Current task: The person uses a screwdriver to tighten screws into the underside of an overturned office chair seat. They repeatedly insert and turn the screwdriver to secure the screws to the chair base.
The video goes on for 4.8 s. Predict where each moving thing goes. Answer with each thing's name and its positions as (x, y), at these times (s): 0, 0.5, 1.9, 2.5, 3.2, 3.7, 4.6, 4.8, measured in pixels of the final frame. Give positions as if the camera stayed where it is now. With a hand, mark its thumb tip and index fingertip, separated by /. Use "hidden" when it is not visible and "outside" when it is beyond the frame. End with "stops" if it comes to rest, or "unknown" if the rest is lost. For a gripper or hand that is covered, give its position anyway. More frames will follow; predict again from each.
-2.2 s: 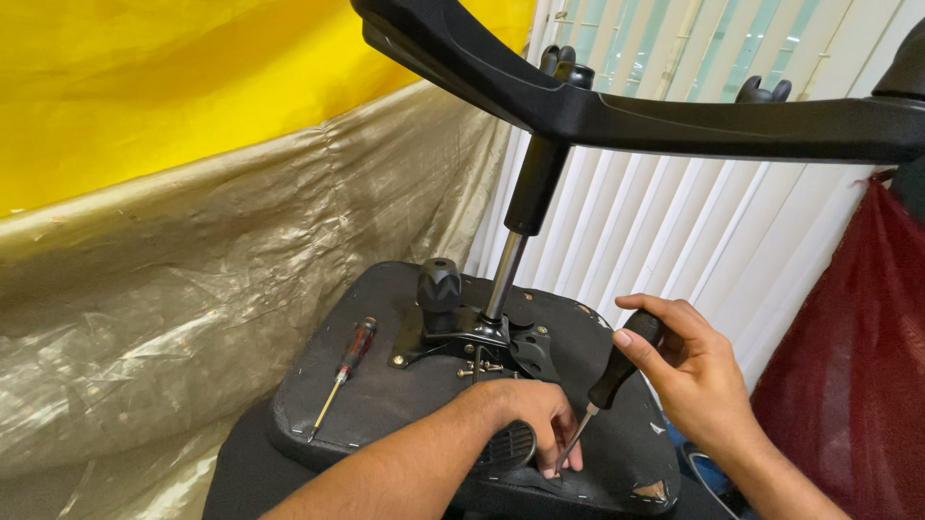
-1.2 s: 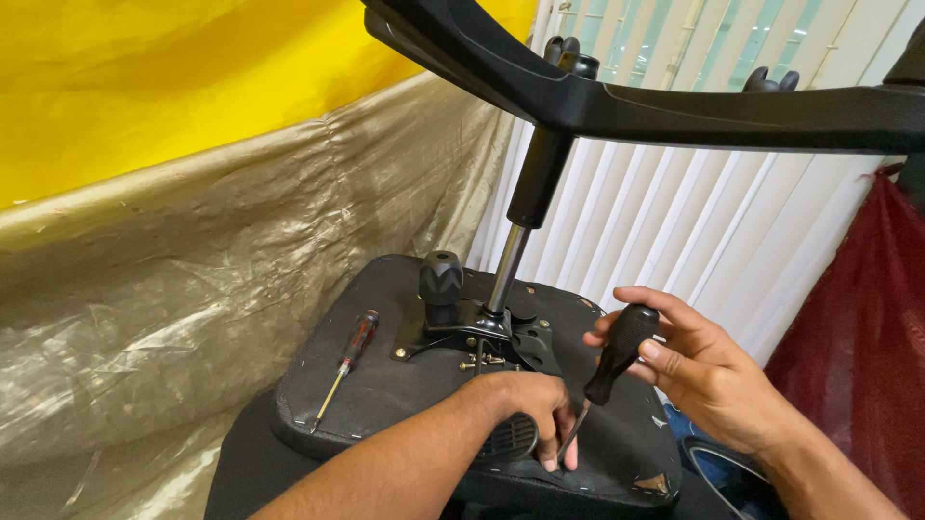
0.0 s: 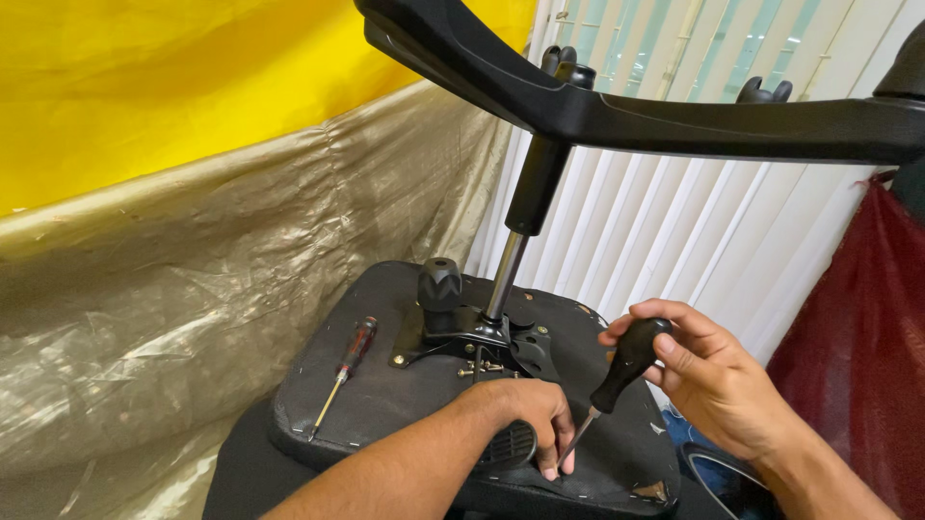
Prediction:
right hand: (661, 336)/(633, 315) (665, 336)/(641, 314) (622, 342)/(627, 302) (611, 339)/(614, 300) (628, 348)/(618, 297) (620, 352)/(618, 308) (641, 334)/(612, 298) (645, 335)/(615, 299)

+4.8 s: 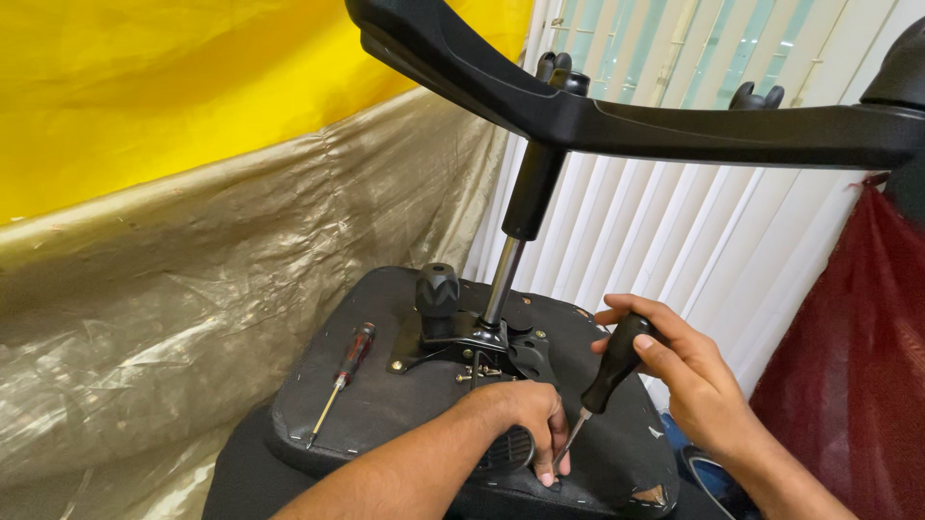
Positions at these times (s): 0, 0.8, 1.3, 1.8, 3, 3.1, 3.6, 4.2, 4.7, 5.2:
left hand: (542, 485)/(560, 469) (541, 484)/(561, 469) (542, 483)/(561, 469) (541, 482)/(563, 469) (539, 482)/(562, 472) (539, 481)/(564, 468) (539, 480)/(565, 472) (563, 461)/(578, 456) (562, 458)/(565, 446) (622, 413)/(613, 390)
right hand: (641, 340)/(611, 304) (627, 341)/(610, 314) (613, 344)/(609, 319) (637, 329)/(611, 301) (615, 324)/(594, 292) (603, 328)/(587, 298) (618, 324)/(614, 307) (607, 327)/(612, 315) (622, 328)/(594, 300) (591, 334)/(588, 310)

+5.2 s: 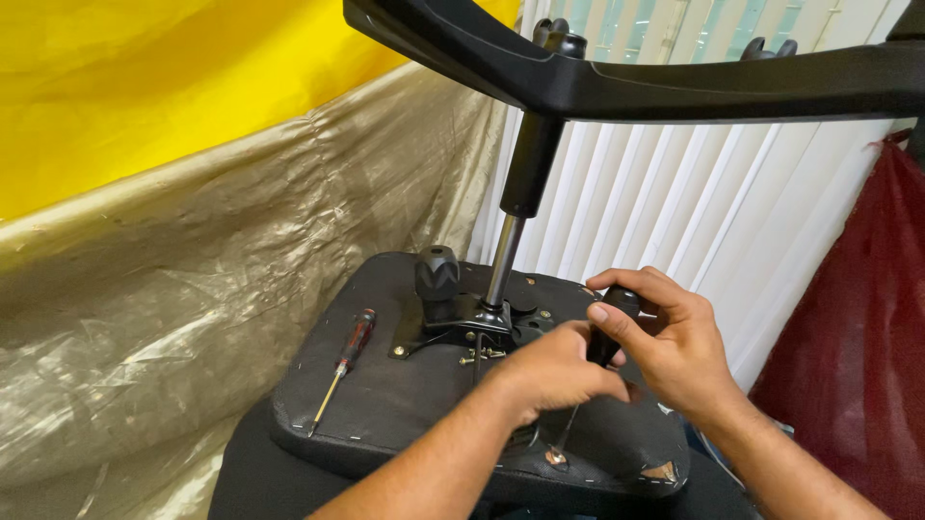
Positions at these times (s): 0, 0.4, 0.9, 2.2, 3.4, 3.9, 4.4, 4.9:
black-handled screwdriver: (597, 354) (597, 342) (596, 349) (616, 355) (612, 357) (606, 352) (602, 349) (618, 355)
left hand: (629, 392)/(619, 368) (634, 380)/(623, 364) (639, 376)/(619, 368) (646, 416)/(617, 372) (631, 414)/(619, 380) (631, 404)/(623, 385) (632, 374)/(624, 374) (630, 390)/(627, 351)
right hand: (594, 313)/(590, 287) (594, 310)/(578, 288) (608, 305)/(597, 276) (620, 312)/(618, 294) (613, 306)/(614, 284) (609, 317)/(605, 289) (597, 319)/(599, 284) (606, 309)/(622, 277)

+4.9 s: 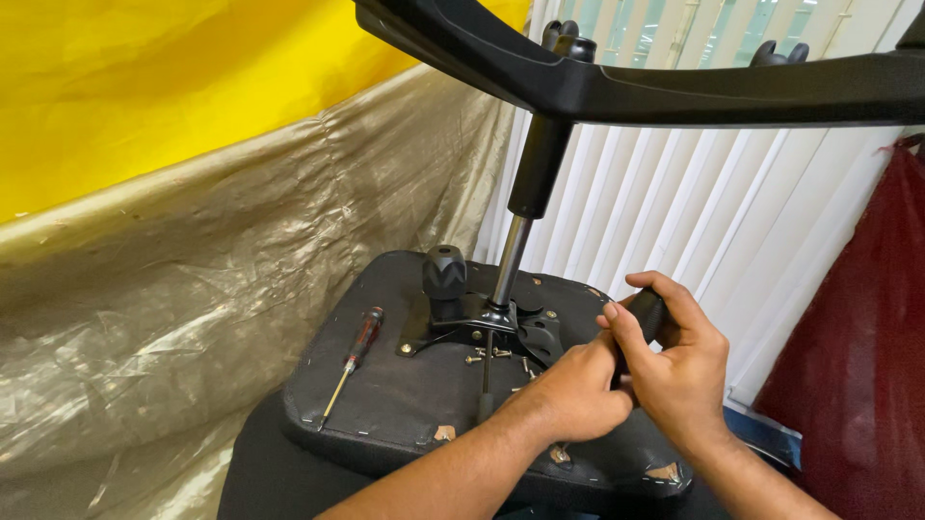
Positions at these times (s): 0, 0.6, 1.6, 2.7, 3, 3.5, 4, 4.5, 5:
black-handled screwdriver: (623, 354) (609, 357) (605, 348) (631, 337) (620, 351) (610, 352) (608, 355) (613, 349) (602, 348)
left hand: (634, 389)/(631, 351) (641, 378)/(639, 376) (637, 386)/(615, 380) (633, 379)/(628, 375) (627, 397)/(623, 378) (621, 404)/(614, 375) (618, 408)/(614, 382) (633, 362)/(622, 365) (639, 353)/(620, 370)
right hand: (611, 309)/(627, 277) (613, 315)/(606, 285) (629, 301)/(604, 271) (655, 284)/(663, 249) (636, 298)/(635, 263) (641, 305)/(622, 266) (641, 316)/(618, 282) (617, 310)/(609, 282) (604, 323)/(600, 276)

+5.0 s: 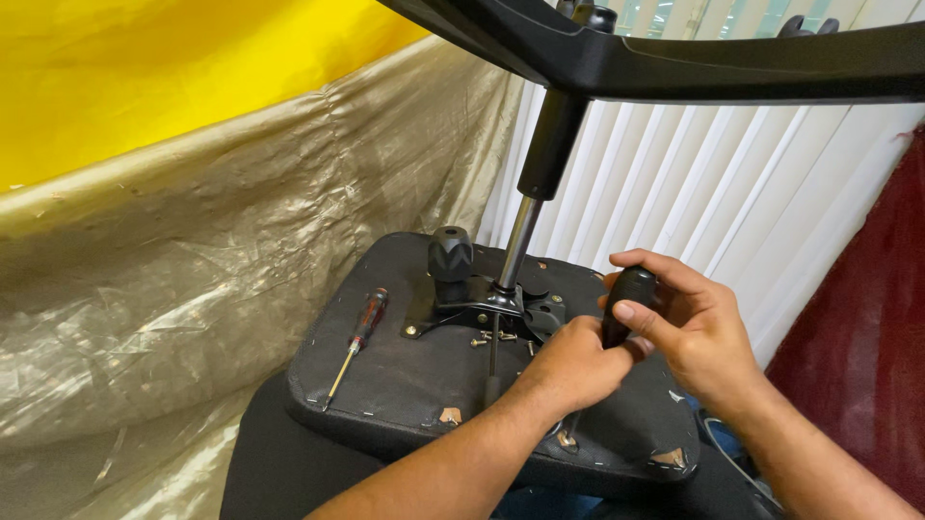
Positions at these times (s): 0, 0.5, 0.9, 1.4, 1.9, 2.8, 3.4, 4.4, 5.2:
small silver screw: (568, 439) (567, 438) (567, 437) (568, 438) (568, 439) (560, 439) (568, 412) (567, 425) (567, 426)
left hand: (650, 339)/(629, 356) (638, 335)/(604, 324) (640, 356)/(609, 332) (635, 354)/(613, 337) (616, 352)/(622, 340) (625, 366)/(633, 350) (618, 351)/(622, 334) (608, 366)/(616, 343) (614, 368)/(618, 347)
right hand: (617, 308)/(613, 260) (625, 290)/(617, 252) (612, 298)/(622, 256) (635, 297)/(630, 252) (630, 301)/(624, 259) (632, 312)/(637, 269) (623, 290)/(615, 234) (604, 314)/(615, 260) (631, 305)/(630, 259)

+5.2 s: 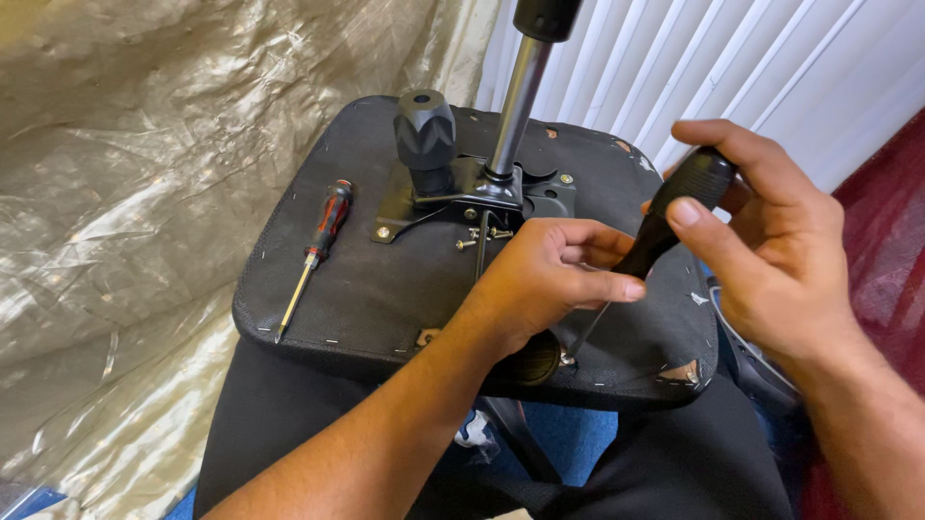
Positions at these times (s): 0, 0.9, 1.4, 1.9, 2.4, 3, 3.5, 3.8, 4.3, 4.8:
left hand: (637, 292)/(644, 258) (611, 290)/(639, 253) (619, 310)/(635, 264) (622, 298)/(625, 263) (622, 294)/(635, 258) (617, 283)/(630, 250) (618, 281)/(625, 253) (612, 270)/(628, 248) (630, 299)/(627, 262) (620, 282)/(631, 256)
right hand: (675, 211)/(685, 137) (668, 206)/(658, 136) (664, 204)/(666, 137) (637, 215)/(655, 149) (642, 209)/(664, 147) (663, 217)/(657, 138) (641, 203)/(656, 141) (678, 208)/(663, 121) (638, 218)/(659, 150) (674, 229)/(651, 140)

